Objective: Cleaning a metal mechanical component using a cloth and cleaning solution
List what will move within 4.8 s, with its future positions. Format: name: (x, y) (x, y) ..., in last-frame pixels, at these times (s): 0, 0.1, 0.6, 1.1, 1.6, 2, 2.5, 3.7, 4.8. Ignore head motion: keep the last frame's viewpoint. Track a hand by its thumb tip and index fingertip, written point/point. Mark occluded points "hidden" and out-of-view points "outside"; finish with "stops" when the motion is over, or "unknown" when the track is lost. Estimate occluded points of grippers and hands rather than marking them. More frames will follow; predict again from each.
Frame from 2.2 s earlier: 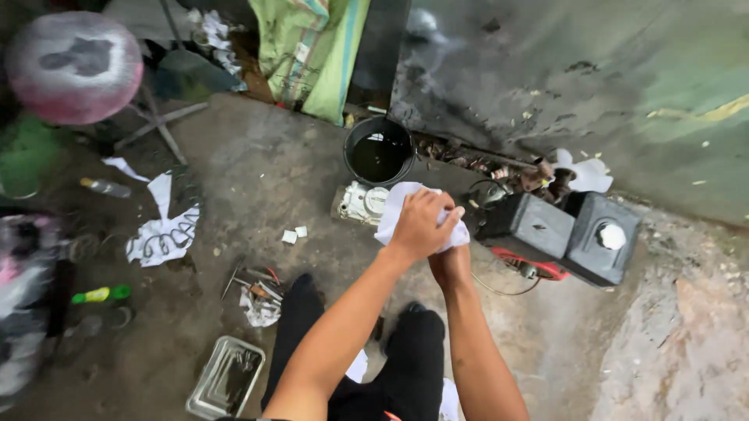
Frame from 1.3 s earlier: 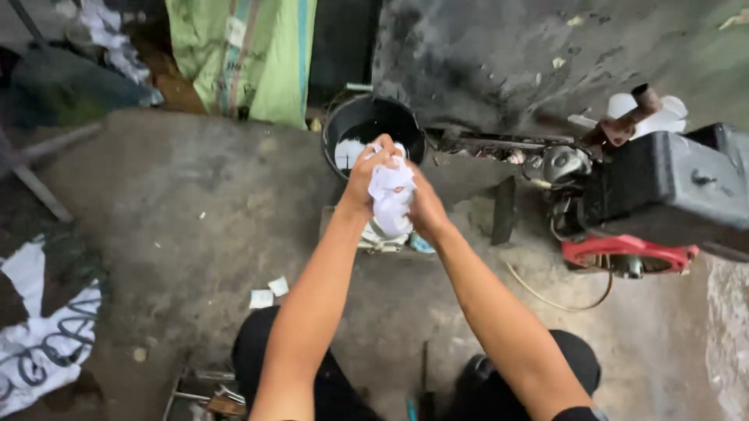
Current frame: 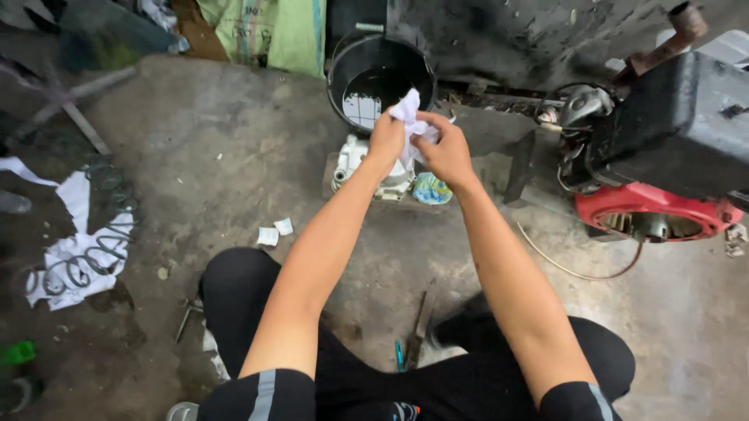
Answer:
white cloth: (410, 123) (414, 128) (401, 141) (390, 143) (385, 133) (398, 76) (387, 86) (382, 102) (387, 103)
left hand: (403, 119)/(411, 106) (405, 123)/(409, 118) (397, 134)/(390, 118) (400, 151)/(385, 136) (375, 135)/(372, 122) (396, 67)/(400, 57) (379, 69)/(360, 69) (381, 99)/(386, 102) (384, 89)/(389, 99)
right hand: (411, 140)/(413, 116) (413, 142)/(418, 121) (411, 141)/(415, 126) (426, 193)/(434, 189) (447, 168)/(453, 163) (411, 106)/(405, 104) (403, 90)/(399, 81) (390, 105)/(387, 100) (392, 97)/(392, 95)

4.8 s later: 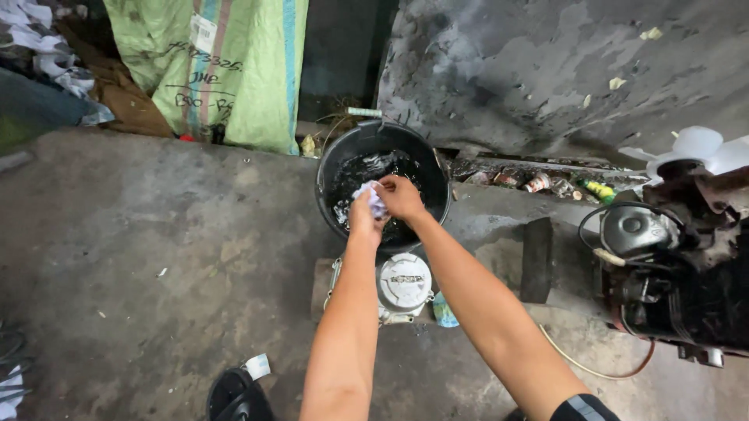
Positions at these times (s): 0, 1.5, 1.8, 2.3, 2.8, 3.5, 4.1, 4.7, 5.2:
white cloth: (373, 199) (413, 205) (409, 235) (425, 265) (403, 271) (395, 274) (418, 272) (402, 288) (449, 289)
blue-green detergent pouch: (444, 310) (444, 310) (444, 310) (444, 310) (446, 312) (437, 289) (448, 308) (420, 300) (448, 302)
left hand: (370, 185)/(375, 192) (400, 172)/(420, 191) (407, 223)/(401, 225) (427, 261)/(415, 230) (409, 252)/(403, 261) (399, 272)/(393, 254) (416, 281)/(419, 255) (406, 277)/(418, 273) (445, 303)/(451, 277)
right hand: (380, 193)/(379, 189) (415, 201)/(413, 197) (411, 222)/(401, 217) (445, 253)/(423, 237) (437, 314)/(449, 306) (436, 282)/(434, 302) (443, 294)/(414, 287) (411, 291)/(415, 310) (451, 266)/(431, 268)

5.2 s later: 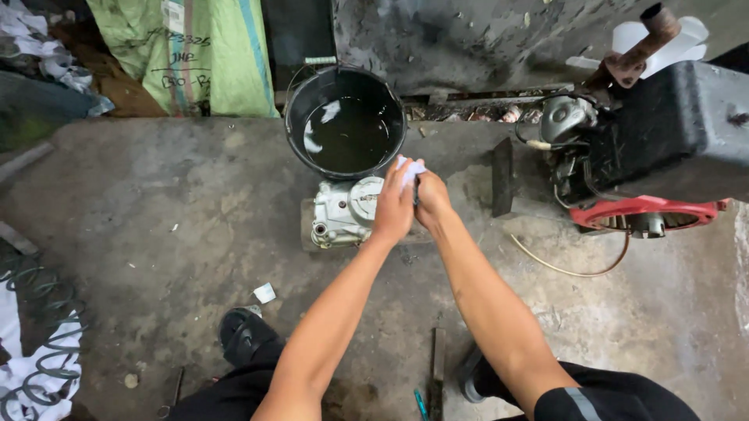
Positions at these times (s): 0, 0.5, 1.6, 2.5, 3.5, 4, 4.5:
white cloth: (411, 171) (379, 189) (378, 206) (385, 202) (355, 197) (343, 208) (346, 200)
blue-green detergent pouch: (417, 189) (387, 163) (386, 180) (427, 194) (417, 279) stops
left hand: (409, 183)/(411, 161) (372, 168)/(387, 165) (375, 184)/(384, 176) (385, 193)/(375, 178) (356, 221)/(351, 196) (346, 229)/(332, 193) (351, 228)/(328, 189)
right hand: (417, 163)/(402, 169) (396, 168)/(396, 189) (399, 168)/(385, 182) (426, 183)/(433, 186) (360, 216)/(356, 192) (358, 220)/(344, 211) (359, 221)/(342, 198)

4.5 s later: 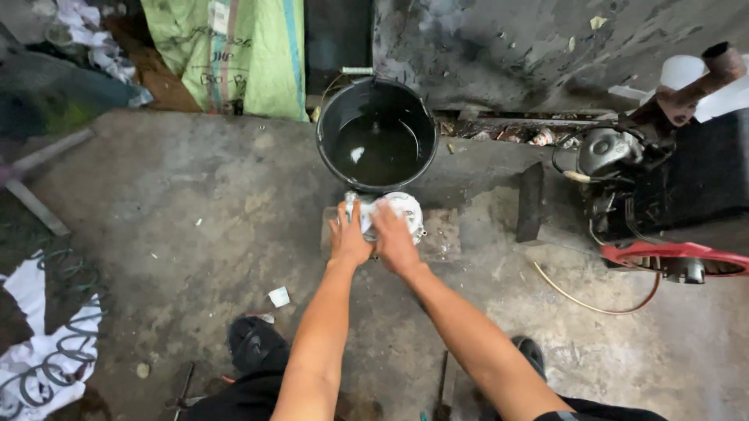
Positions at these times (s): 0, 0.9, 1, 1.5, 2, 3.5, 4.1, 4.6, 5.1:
white cloth: (372, 215) (410, 204) (420, 200) (456, 228) (446, 244) (359, 245) (375, 258) (418, 231) (406, 238)
silver metal engine cover: (379, 221) (378, 221) (380, 221) (377, 228) (371, 246) stops
wooden block: (392, 235) (392, 235) (392, 235) (391, 234) (382, 254) (381, 260) stops
left hand: (375, 245)/(356, 202) (381, 245)/(352, 202) (383, 246)/(345, 199) (331, 223)/(320, 242) (321, 236)/(309, 246) (356, 264)/(347, 242) (357, 265)/(342, 234) stops
right hand: (384, 238)/(369, 213) (418, 209)/(415, 197) (424, 203)/(422, 194) (460, 232)/(465, 228) (451, 254)/(455, 247) (366, 264)/(361, 256) (376, 277)/(360, 254) (419, 237)/(418, 242) (408, 252)/(408, 235)

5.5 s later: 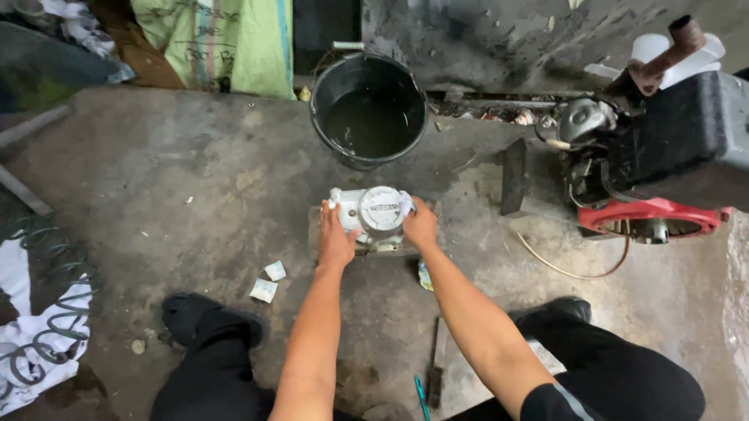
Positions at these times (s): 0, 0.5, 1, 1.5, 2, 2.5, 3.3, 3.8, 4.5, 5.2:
white cloth: (406, 205) (399, 230) (402, 226) (402, 223) (387, 204) (380, 206) (394, 191) (409, 227) (366, 221) (384, 211)
left hand: (357, 232)/(336, 205) (357, 233)/(336, 206) (358, 232)/(336, 205) (356, 229)/(334, 204) (357, 229)/(336, 205) (352, 233)/(336, 205) (369, 236)/(335, 203) (366, 222)/(330, 210) (383, 237)/(348, 217) (376, 239)/(351, 213)
right hand: (413, 211)/(409, 198) (400, 238)/(406, 227) (401, 231)/(407, 219) (405, 227)/(408, 220) (399, 212)/(397, 196) (377, 223)/(365, 206) (395, 199)/(387, 185) (396, 232)/(403, 219) (369, 212)/(367, 210) (394, 206)/(386, 205)

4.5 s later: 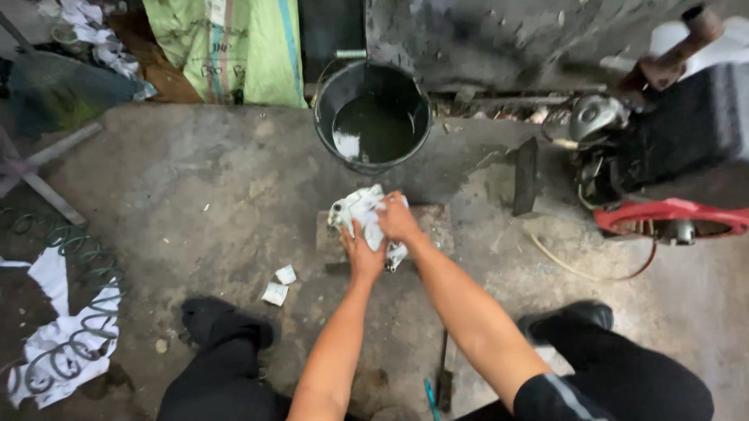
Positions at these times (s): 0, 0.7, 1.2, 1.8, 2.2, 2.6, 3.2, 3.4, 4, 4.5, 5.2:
white cloth: (373, 223) (389, 213) (396, 219) (413, 229) (404, 236) (411, 238) (389, 265) (391, 260) (397, 257) (415, 228) (406, 244)
left hand: (388, 240)/(353, 220) (381, 241)/(356, 216) (380, 240)/(356, 217) (379, 238)/(365, 214) (379, 238)/(372, 213) (397, 247)/(369, 212) stops
right hand: (376, 215)/(374, 213) (398, 209)/(392, 207) (398, 218)/(402, 204) (414, 231)/(412, 231) (412, 239)/(417, 229) (407, 243)/(409, 239) (398, 256)/(398, 257) (387, 258)/(392, 259) (397, 254)/(405, 254) (411, 239)/(410, 232) (412, 243)/(415, 238)

